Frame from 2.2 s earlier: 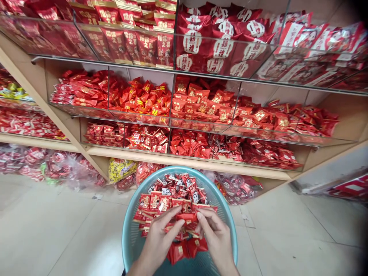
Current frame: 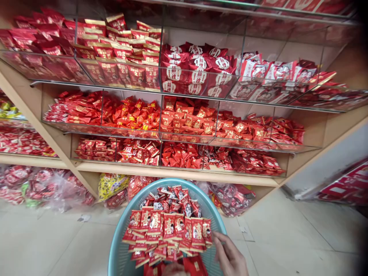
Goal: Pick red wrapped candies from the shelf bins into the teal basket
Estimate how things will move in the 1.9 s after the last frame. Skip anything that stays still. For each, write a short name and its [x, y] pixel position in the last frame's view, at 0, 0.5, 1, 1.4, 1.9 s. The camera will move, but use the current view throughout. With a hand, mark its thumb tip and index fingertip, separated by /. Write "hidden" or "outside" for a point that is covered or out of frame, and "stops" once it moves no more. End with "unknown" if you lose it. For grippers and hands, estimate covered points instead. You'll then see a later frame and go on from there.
teal plastic basket: [170, 247] [170, 247] [169, 239] stops
right hand: [214, 240]/[211, 234] [203, 189]/[200, 185] [199, 162]/[195, 160] [197, 163]/[196, 162] [199, 161]/[198, 163]

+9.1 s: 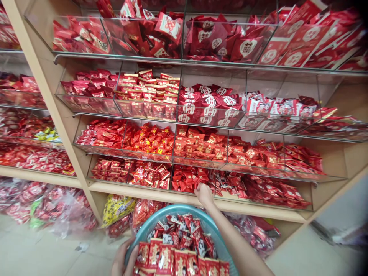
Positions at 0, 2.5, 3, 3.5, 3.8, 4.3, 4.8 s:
handful of red wrapped candies: hidden hidden hidden hidden [190, 179] [184, 270] hidden

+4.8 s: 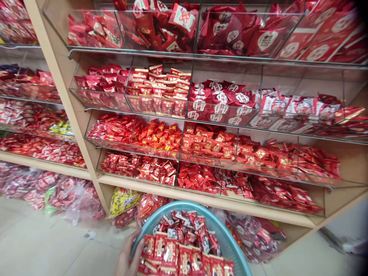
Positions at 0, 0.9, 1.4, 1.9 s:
right hand: [172, 259]/[165, 255] [203, 182]/[201, 176] [200, 180]/[202, 175] [201, 180]/[201, 175]

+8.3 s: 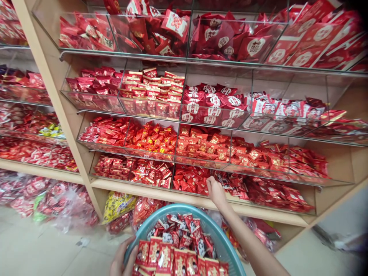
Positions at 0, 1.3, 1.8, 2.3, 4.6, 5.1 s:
teal plastic basket: [183, 264] [185, 273] [185, 270] [183, 268] [185, 269] [181, 266]
right hand: [209, 181]/[207, 182] outside unknown

